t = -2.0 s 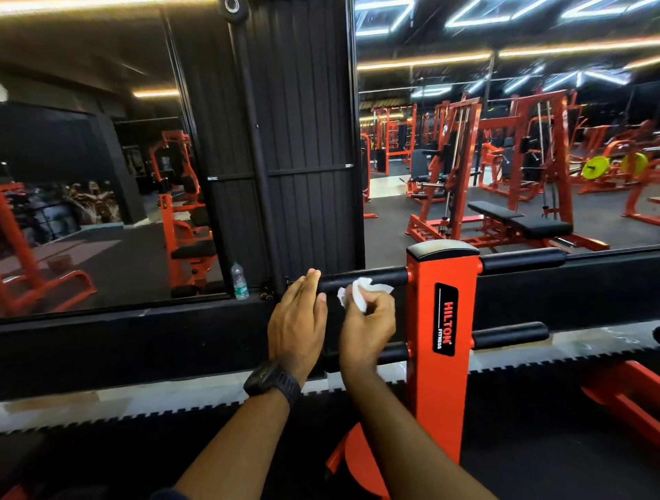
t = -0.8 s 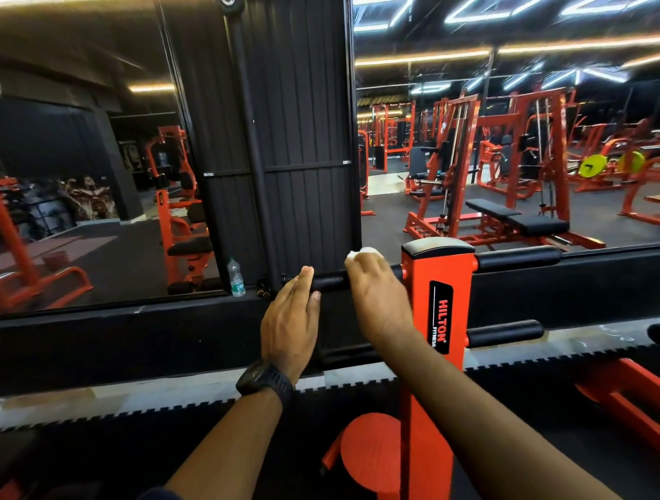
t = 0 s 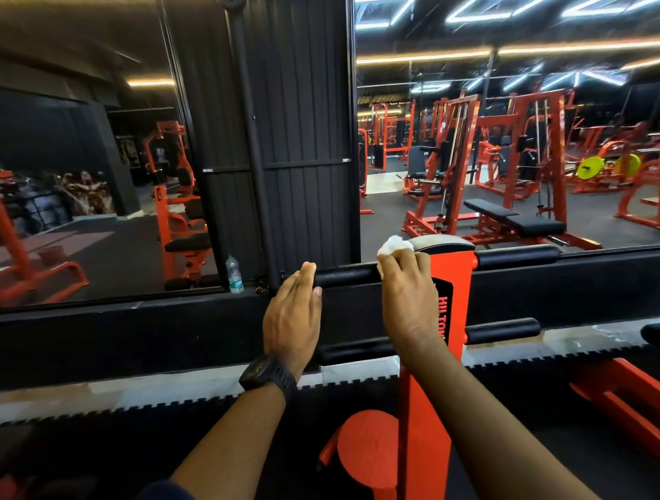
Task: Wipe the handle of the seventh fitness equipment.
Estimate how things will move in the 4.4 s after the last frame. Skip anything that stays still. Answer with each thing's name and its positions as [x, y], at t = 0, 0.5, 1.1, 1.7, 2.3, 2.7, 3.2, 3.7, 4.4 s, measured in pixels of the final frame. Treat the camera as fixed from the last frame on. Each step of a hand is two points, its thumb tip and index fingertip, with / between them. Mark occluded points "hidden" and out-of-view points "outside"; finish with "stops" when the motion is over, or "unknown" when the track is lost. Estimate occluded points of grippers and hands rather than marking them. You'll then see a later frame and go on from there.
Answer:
white cleaning wipe: [395, 246] [388, 244] [350, 252] [375, 265] [369, 292] [335, 294] [340, 257] [352, 249] [392, 269]
right hand: [398, 310]/[390, 266] [397, 296]/[387, 249] [339, 283]/[335, 264] [356, 289]/[360, 260] [361, 290]/[371, 288] [329, 291]/[335, 292] [327, 296]/[331, 270] [351, 273]/[346, 245] [385, 283]/[390, 270]

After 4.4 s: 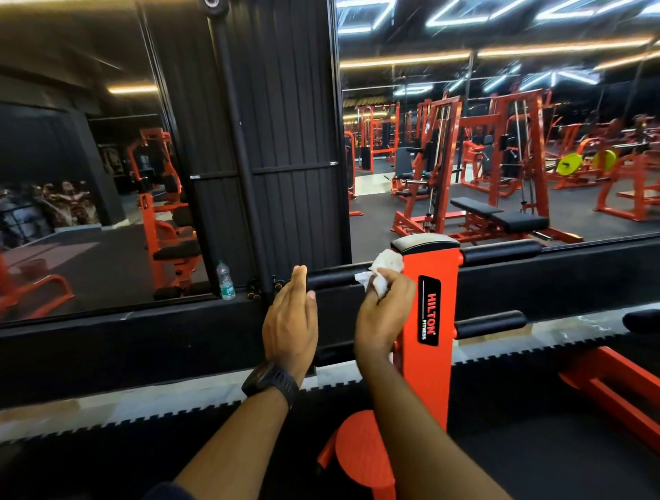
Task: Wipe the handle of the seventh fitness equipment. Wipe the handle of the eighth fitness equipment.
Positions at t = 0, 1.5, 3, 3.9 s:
white cleaning wipe: [382, 268] outside hidden hidden
left hand: [310, 294]/[299, 266] outside unknown
right hand: [375, 282]/[380, 270] outside unknown

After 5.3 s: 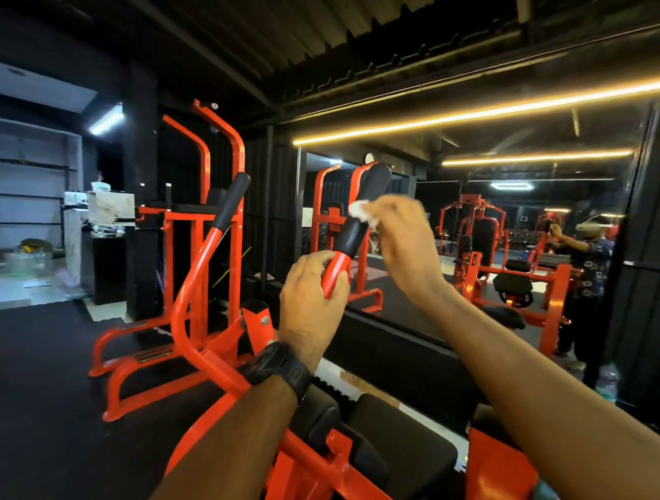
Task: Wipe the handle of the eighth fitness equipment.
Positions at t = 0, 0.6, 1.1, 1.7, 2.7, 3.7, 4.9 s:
white cleaning wipe: [360, 210] [380, 208] [354, 205] [370, 164] [333, 210] [357, 173] [354, 215]
right hand: [378, 218]/[364, 215] [383, 213]/[378, 206] [358, 213]/[347, 211] [375, 181]/[373, 163] [358, 243]/[340, 219] [366, 191]/[365, 179] [347, 240]/[340, 237]

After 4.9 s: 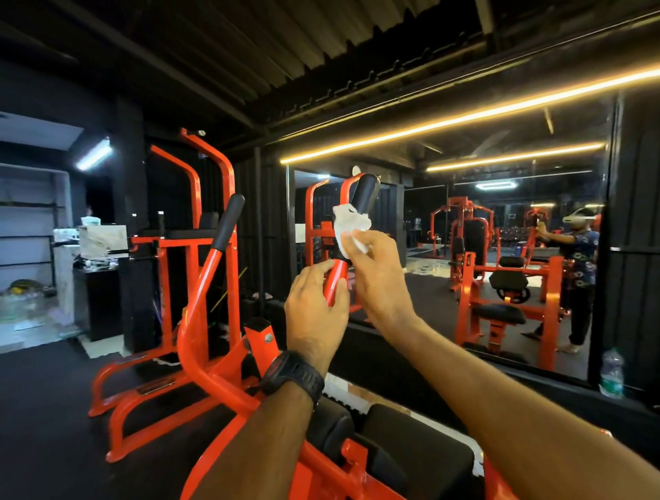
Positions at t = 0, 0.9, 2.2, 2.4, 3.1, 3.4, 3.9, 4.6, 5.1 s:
white cleaning wipe: [350, 223] [339, 198] [371, 185] [371, 189] [338, 203] [352, 177] [379, 189] [379, 199] [329, 229]
left hand: [341, 279]/[334, 259] [343, 287]/[334, 260] [342, 287]/[335, 260] [341, 288]/[334, 261] [342, 287]/[334, 259] [341, 287]/[335, 257] [343, 296]/[334, 251] [350, 307]/[339, 256] [348, 311]/[339, 256]
right hand: [345, 247]/[338, 244] [368, 219]/[352, 195] [378, 212]/[366, 213] [373, 217]/[362, 223] [385, 230]/[351, 193] [363, 209]/[365, 176] [383, 205]/[375, 194] [369, 218]/[357, 230] [374, 268]/[340, 229]

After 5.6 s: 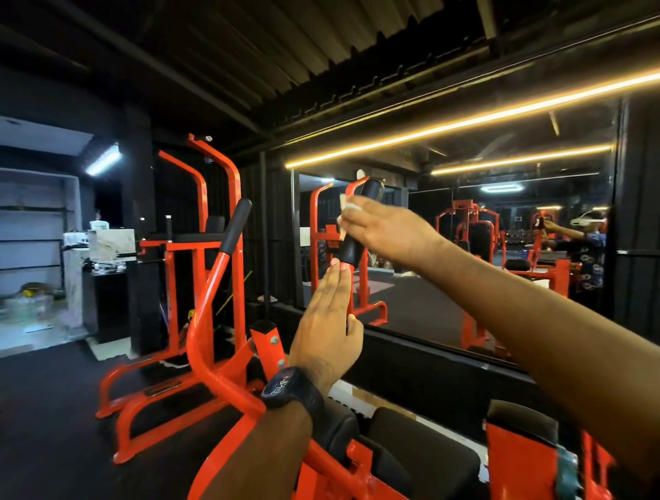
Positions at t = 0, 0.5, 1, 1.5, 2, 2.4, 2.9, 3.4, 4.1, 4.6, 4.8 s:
white cleaning wipe: [344, 207] [358, 176] [383, 184] [382, 218] [365, 222] [350, 198] [213, 256] [127, 289] [212, 232] [233, 227] [227, 228]
left hand: [353, 310]/[344, 259] [352, 310]/[343, 258] [350, 311]/[343, 260] [347, 316]/[342, 263] [354, 317]/[344, 264] [346, 314]/[345, 264] [213, 276]/[197, 247] [113, 282]/[115, 273] [217, 275]/[212, 250] [222, 279]/[215, 254] [222, 278]/[215, 254]
right hand: [373, 233]/[344, 210] [370, 212]/[358, 178] [381, 212]/[377, 194] [374, 239]/[360, 243] [353, 259]/[349, 234] [347, 250]/[329, 229] [216, 257]/[210, 254] [132, 289]/[128, 275] [209, 237]/[216, 229] [237, 240]/[237, 229] [228, 240]/[230, 230]

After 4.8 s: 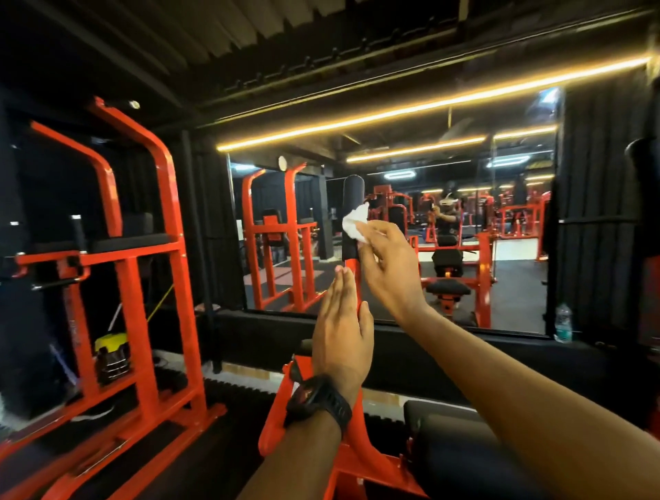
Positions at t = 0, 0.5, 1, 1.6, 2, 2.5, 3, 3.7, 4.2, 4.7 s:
white cleaning wipe: [356, 222] [342, 221] [342, 192] [356, 185] [372, 200] [341, 241] [333, 221] [335, 223] [352, 163] [368, 181]
right hand: [364, 240]/[357, 224] [378, 234]/[348, 211] [371, 213]/[341, 192] [361, 207]/[353, 188] [368, 215]/[355, 219] [362, 280]/[347, 244] [376, 241]/[343, 218] [365, 229]/[332, 217] [368, 193]/[361, 177] [366, 205]/[354, 208]

